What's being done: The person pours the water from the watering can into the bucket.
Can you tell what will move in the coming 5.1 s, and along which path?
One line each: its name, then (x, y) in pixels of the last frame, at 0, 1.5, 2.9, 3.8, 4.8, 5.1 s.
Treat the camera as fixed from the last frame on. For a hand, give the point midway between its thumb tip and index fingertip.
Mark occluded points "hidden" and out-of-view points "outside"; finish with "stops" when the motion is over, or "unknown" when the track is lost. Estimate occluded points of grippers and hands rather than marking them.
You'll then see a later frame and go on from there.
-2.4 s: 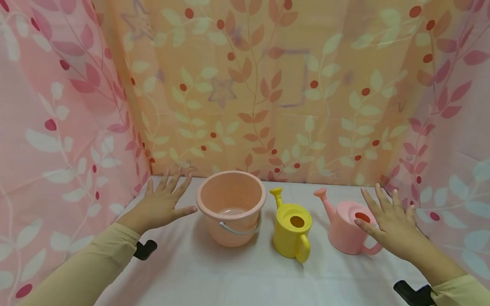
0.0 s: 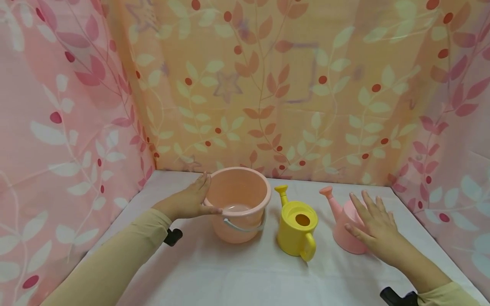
yellow watering can: (297, 229) (297, 229) (298, 228) (305, 230) (312, 233) (312, 233)
right hand: (348, 210) (320, 231) (310, 247) (325, 240) (333, 242) (335, 243)

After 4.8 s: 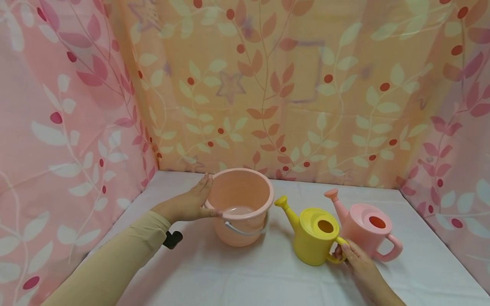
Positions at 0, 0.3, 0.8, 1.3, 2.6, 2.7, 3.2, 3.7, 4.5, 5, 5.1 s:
yellow watering can: (316, 237) (316, 237) (315, 237) (323, 236) (330, 207) (328, 204) (318, 191) (306, 186) (300, 183) stops
right hand: (338, 247) (340, 248) (340, 246) (349, 242) (358, 212) (357, 208) (346, 188) (329, 178) (317, 172) (313, 169) (312, 168)

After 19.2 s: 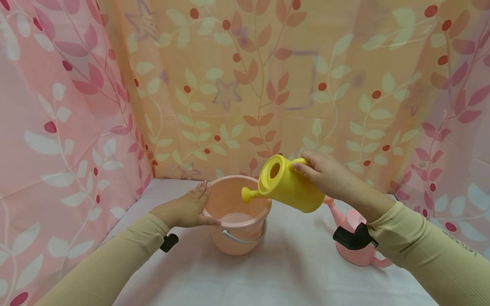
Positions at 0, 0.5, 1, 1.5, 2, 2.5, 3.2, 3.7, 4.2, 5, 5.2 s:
right hand: (296, 171) (297, 172) (297, 172) (296, 172) (295, 173) (293, 172) (293, 173) (292, 173) (290, 173) (282, 173) (280, 174)

